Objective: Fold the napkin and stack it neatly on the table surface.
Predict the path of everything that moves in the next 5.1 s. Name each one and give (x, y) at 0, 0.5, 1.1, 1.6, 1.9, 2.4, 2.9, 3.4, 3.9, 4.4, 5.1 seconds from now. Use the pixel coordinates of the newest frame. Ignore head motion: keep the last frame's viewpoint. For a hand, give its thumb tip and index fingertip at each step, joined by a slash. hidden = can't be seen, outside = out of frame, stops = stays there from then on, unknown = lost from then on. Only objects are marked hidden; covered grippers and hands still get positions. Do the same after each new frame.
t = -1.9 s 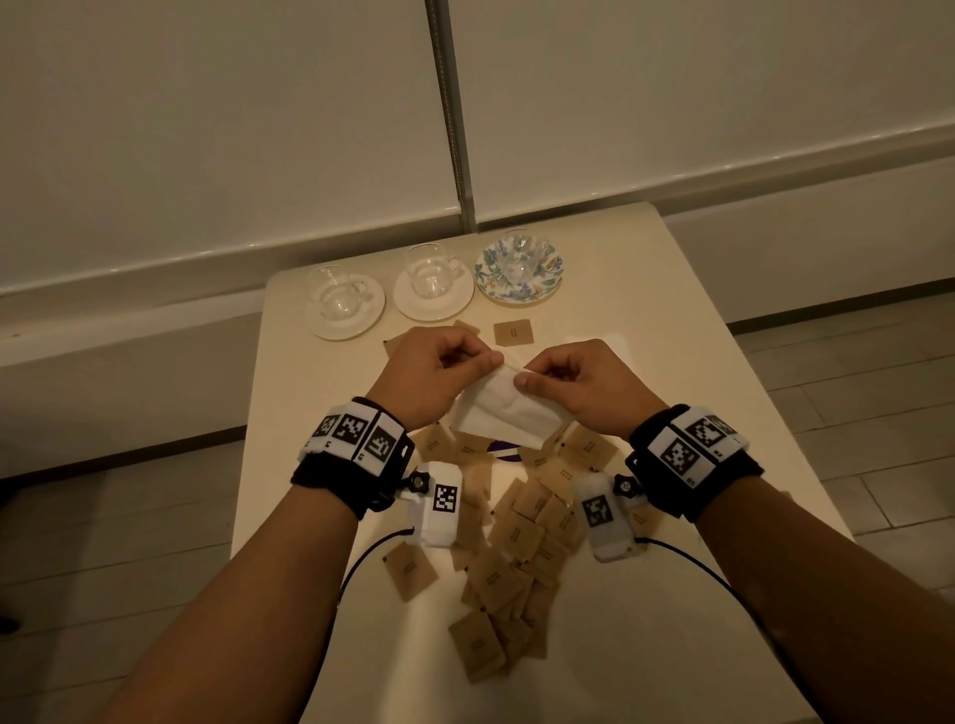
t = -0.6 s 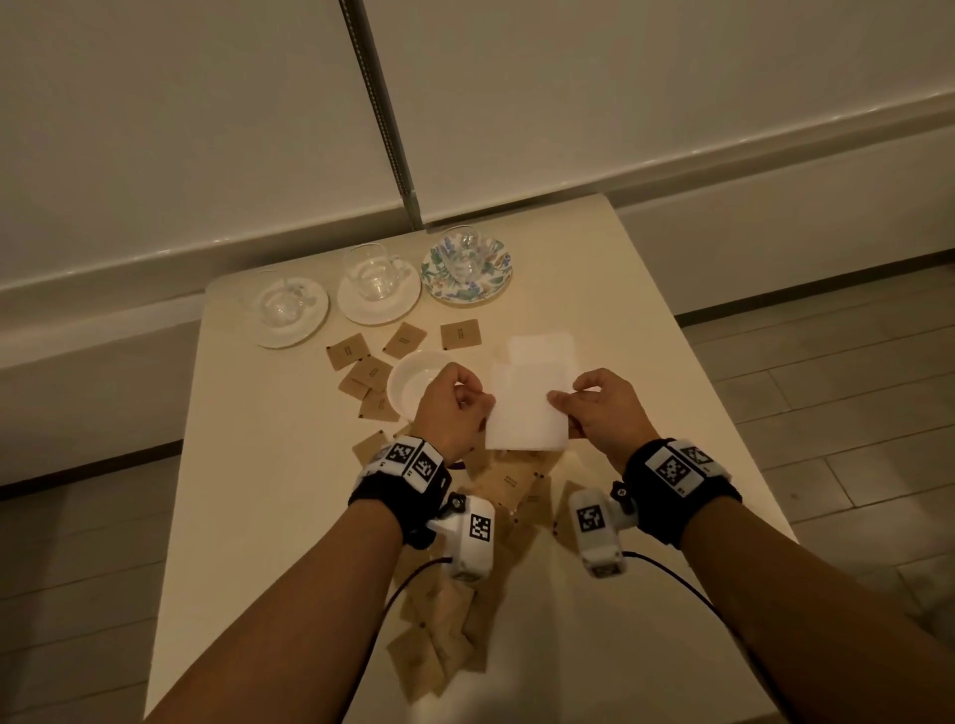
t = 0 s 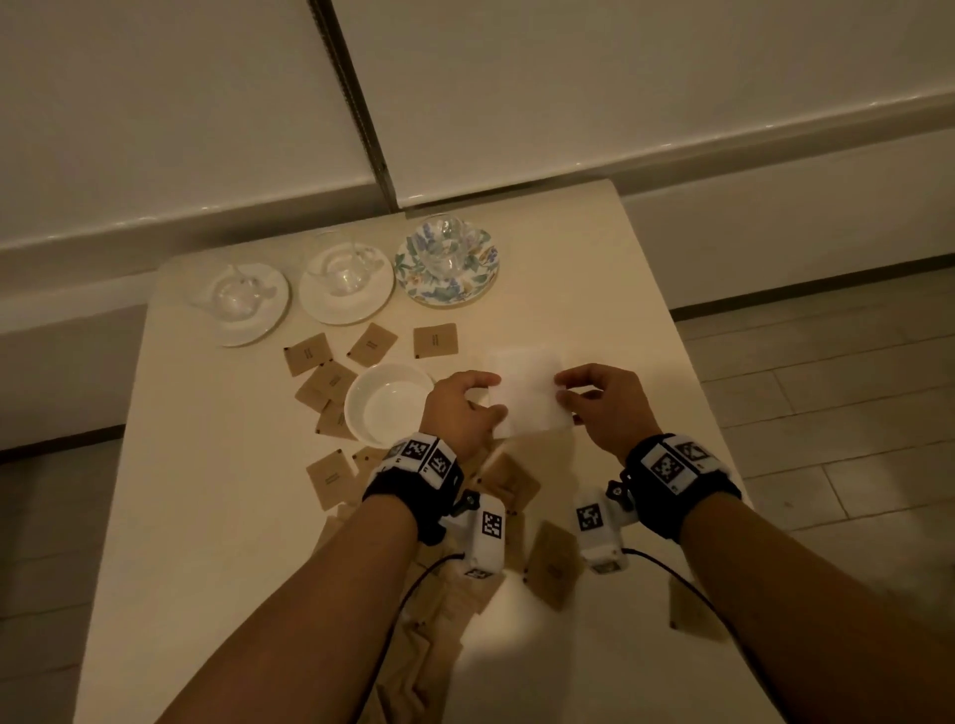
white paper napkin: (525, 394) (525, 389) (527, 388) (526, 387) (529, 393) (530, 393) (517, 394) (527, 395) (549, 264) (540, 256) (536, 249)
left hand: (501, 406)/(499, 380) (507, 399)/(497, 370) (508, 412)/(501, 376) (489, 386)/(483, 380) (501, 384)/(493, 383) (515, 383)/(485, 369) (494, 361)/(498, 380) (508, 375)/(495, 381) (512, 378)/(501, 341) (496, 355)/(508, 320) (550, 402)/(514, 302)
right hand: (561, 393)/(556, 383) (552, 384)/(550, 377) (548, 402)/(551, 369) (550, 382)/(563, 372) (544, 380)/(556, 387) (535, 381)/(548, 378) (517, 374)/(511, 364) (534, 384)/(539, 372) (555, 252)/(562, 248) (547, 248)/(570, 232) (514, 273)/(526, 234)

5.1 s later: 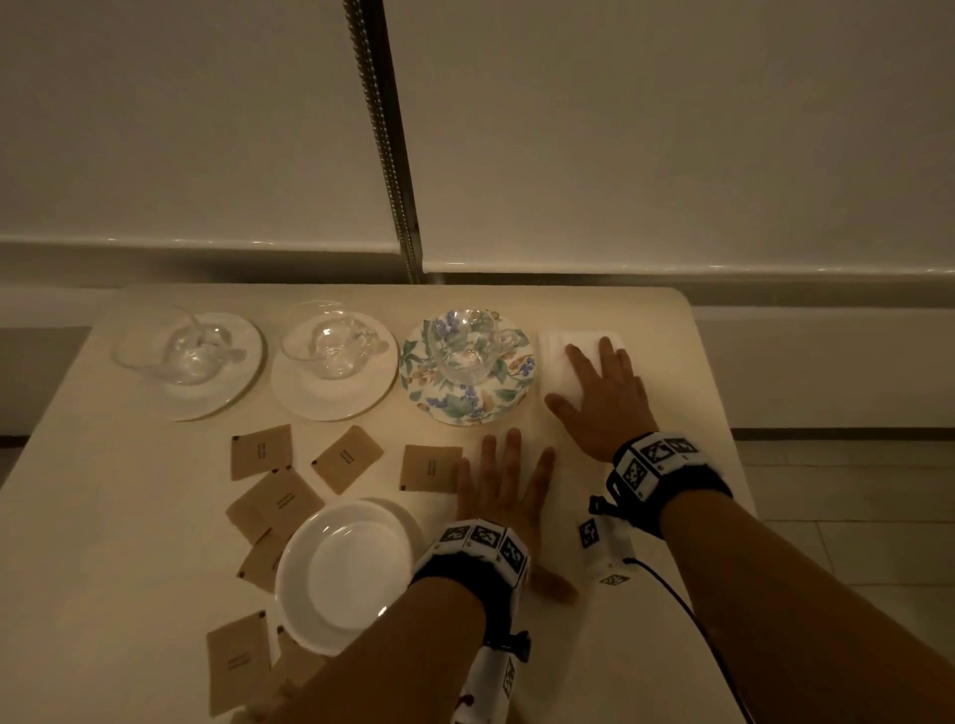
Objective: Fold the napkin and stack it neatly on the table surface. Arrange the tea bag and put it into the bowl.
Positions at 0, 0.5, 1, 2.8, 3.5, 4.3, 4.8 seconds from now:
white paper napkin: (582, 363) (571, 359) (562, 368) (584, 373) stops
glass cup on white saucer: (334, 360) (334, 360) (334, 360) (334, 360) (334, 360) (340, 363) (311, 366)
left hand: (571, 593)/(546, 441) (570, 599)/(549, 442) (569, 598)/(551, 445) (147, 387)/(148, 367) (100, 383)/(105, 377) (275, 393)/(276, 417) (257, 373)/(261, 397)
right hand: (550, 393)/(574, 345) (529, 403)/(566, 326) (584, 425)/(551, 322) (215, 406)/(211, 396) (206, 408)/(221, 400) (372, 404)/(390, 399) (419, 397)/(428, 408)

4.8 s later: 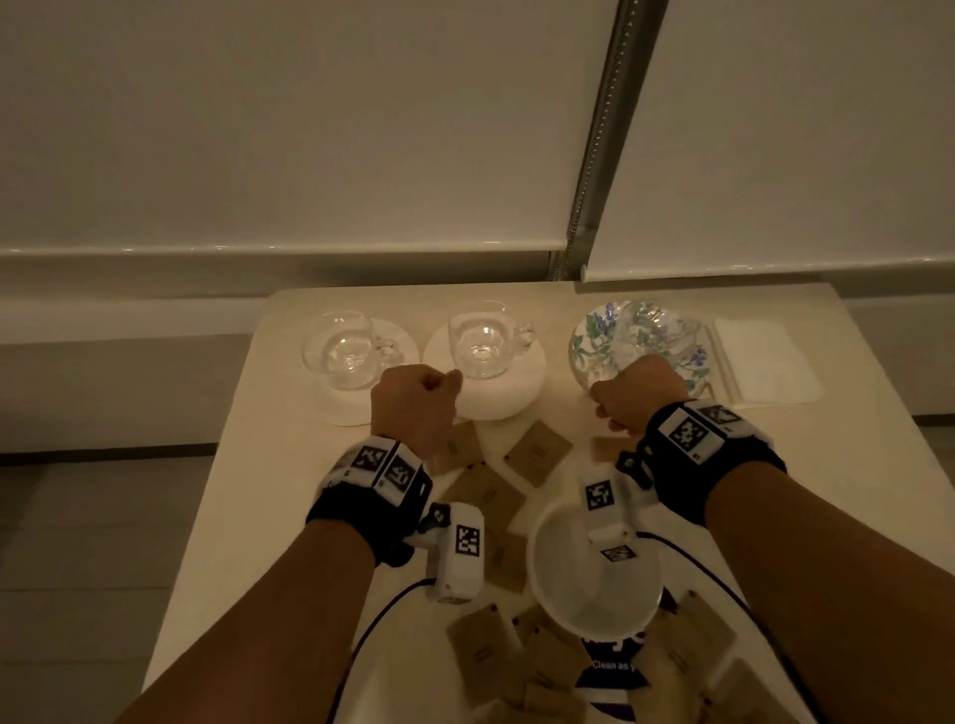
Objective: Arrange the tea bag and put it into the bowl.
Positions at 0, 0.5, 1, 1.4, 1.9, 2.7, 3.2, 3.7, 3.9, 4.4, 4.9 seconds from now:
white paper napkin: (766, 360) (766, 360) (766, 360) (774, 349) (722, 357) (712, 357) (731, 362) (742, 364) (743, 365) (732, 362) (760, 372)
glass cup on floral saucer: (640, 348) (638, 356) (604, 359) (606, 360) (614, 358) stops
left hand: (456, 369)/(457, 394) (576, 367)/(568, 396) (548, 378)/(547, 398) (554, 374)/(540, 399) (640, 333)/(625, 364) (674, 362)/(662, 382) (725, 381)/(700, 357) (716, 382)/(693, 354) (724, 388)/(711, 342) (710, 392)/(707, 381) (736, 552)/(677, 438)
right hand: (599, 389)/(607, 400) (681, 393)/(688, 398) (643, 400)/(659, 392) (713, 347)/(728, 345) (732, 344)/(763, 333) (695, 367)/(747, 346) (760, 321)/(770, 327) (788, 316)/(771, 325) (788, 323)/(771, 328) (757, 370)/(761, 349) (728, 532)/(722, 494)

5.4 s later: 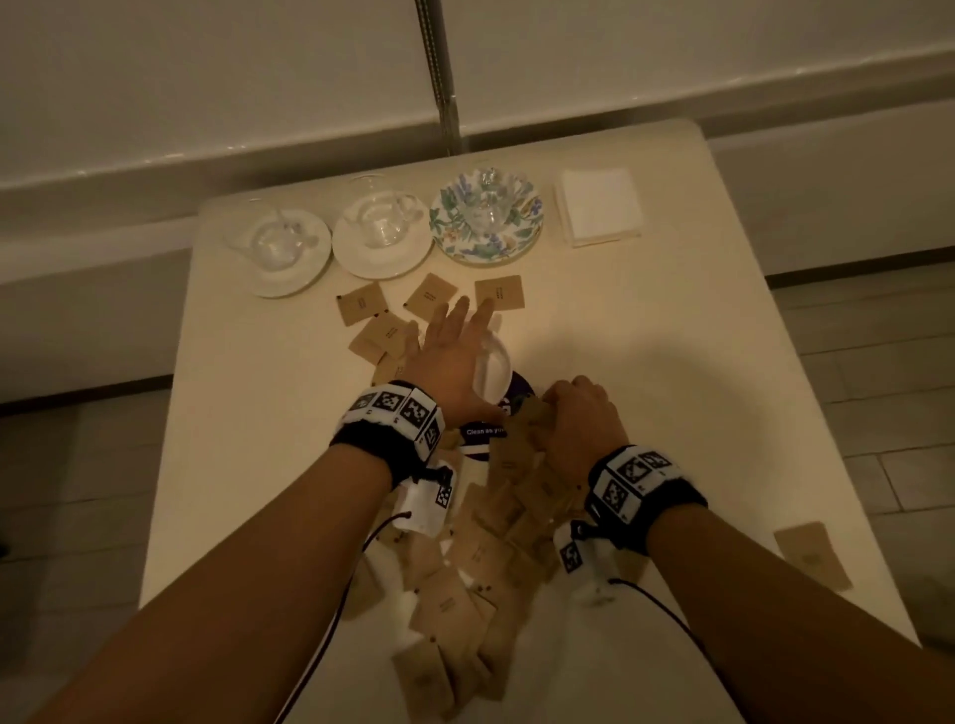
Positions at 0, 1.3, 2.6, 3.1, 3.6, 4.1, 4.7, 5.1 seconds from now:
bunch of brown tea bags: hidden (443, 444) (447, 498) (464, 476) (489, 523) (471, 522) (549, 536) (542, 532)
brown paper tea bag: (812, 555) (812, 555) (812, 555) (812, 555) (812, 555) (812, 555) (731, 576) (625, 526)
brown paper tea bag: (789, 590) (789, 590) (789, 590) (789, 590) (789, 590) (763, 587) (731, 582) (625, 532)
left hand: (514, 414)/(486, 297) (452, 428)/(456, 427) (441, 445)/(472, 475) (439, 413)/(515, 440) (488, 459)/(532, 480) (482, 490)/(502, 498) (576, 502)/(589, 514) (559, 486)/(578, 508)
right hand: (538, 422)/(544, 405) (536, 446)/(531, 448) (557, 470)/(562, 472) (493, 498)/(494, 490) (474, 575)/(483, 481) (625, 531)/(671, 464) (724, 572)/(743, 545) (625, 512)/(631, 510)

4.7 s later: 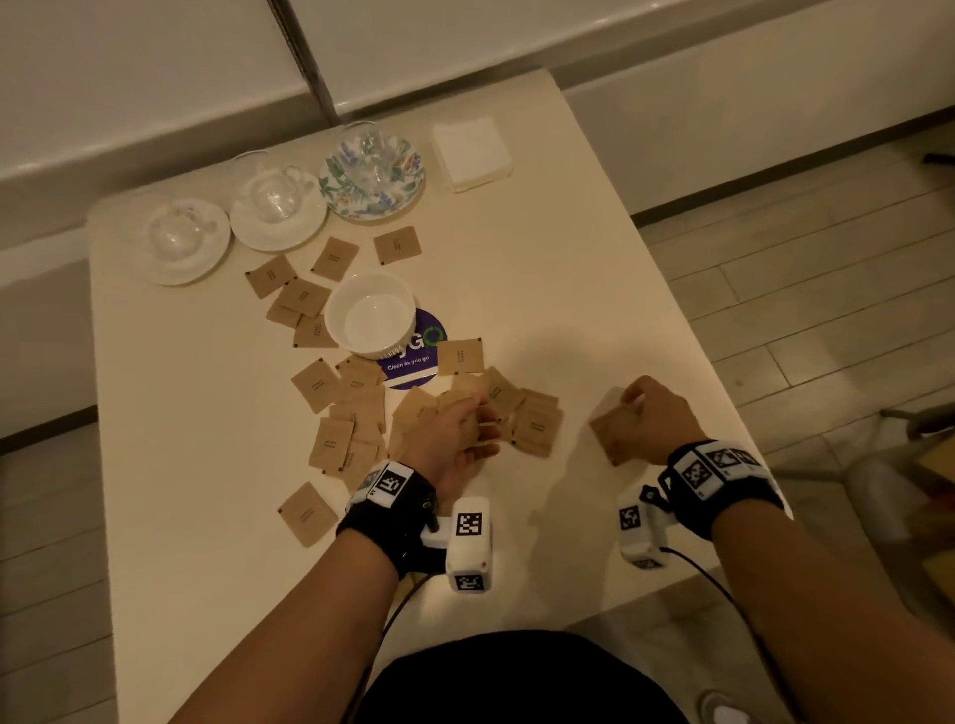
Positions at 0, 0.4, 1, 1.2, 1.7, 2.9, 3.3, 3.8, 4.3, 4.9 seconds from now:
bunch of brown tea bags: (463, 428) (455, 425) (414, 409) (397, 414) (376, 419) (390, 424) (389, 443) (367, 439) (351, 434) (337, 436)
brown paper tea bag: (616, 433) (518, 401) hidden hidden hidden hidden hidden hidden hidden hidden
brown paper tea bag: (619, 439) (521, 408) hidden hidden hidden hidden hidden hidden hidden hidden
brown paper tea bag: hidden hidden hidden hidden hidden hidden hidden (468, 393) (399, 390) hidden
left hand: (480, 397)/(492, 404) (463, 385)/(482, 400) (400, 368)/(442, 369) (377, 369)/(424, 372) (363, 377)/(401, 395) (351, 360)/(424, 366) (383, 387)/(421, 385) (373, 389)/(391, 399) (349, 378)/(375, 391) (343, 424)/(356, 400)
right hand: (611, 431)/(623, 408) (516, 392)/(522, 390) (408, 387)/(415, 393) (394, 393)/(385, 393) (435, 380)/(428, 372) (386, 463)/(371, 381) (381, 480)/(362, 387) (453, 403)/(475, 376) (402, 397)/(413, 393) (348, 456)/(373, 447)

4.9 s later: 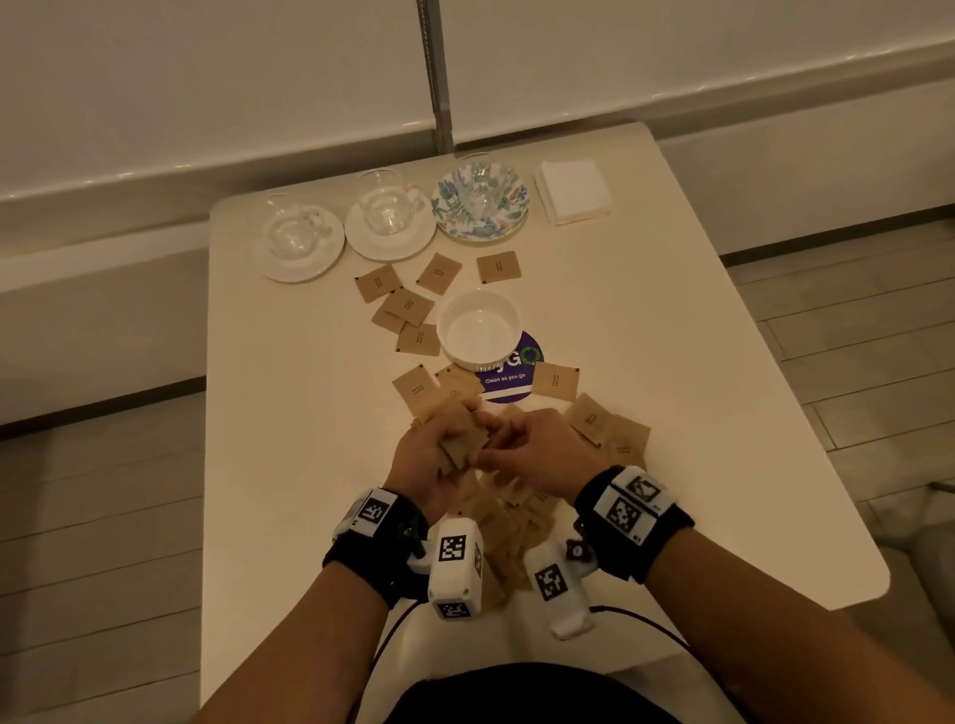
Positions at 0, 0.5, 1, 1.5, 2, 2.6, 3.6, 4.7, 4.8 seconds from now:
bunch of brown tea bags: (460, 437) (449, 462) (434, 444) (473, 429) (450, 437) (479, 439) (427, 455) (438, 436) (443, 414)
few brown paper tea bags: hidden hidden hidden hidden hidden hidden (504, 485) (516, 418) (524, 391)
left hand: (470, 426)/(478, 406) (471, 448)/(475, 434) (451, 417)/(451, 414) (496, 416)/(502, 408) (478, 426)/(474, 420) (483, 420)/(487, 403) (435, 436)/(439, 422) (446, 411)/(451, 404) (450, 385)/(460, 387)
right hand: (471, 458)/(490, 453) (447, 492)/(458, 430) (504, 424)/(509, 404) (524, 418)/(520, 401) (520, 440)/(516, 426) (540, 468)/(534, 429) (525, 487)/(530, 493) (507, 421)/(507, 417) (520, 386)/(514, 378)

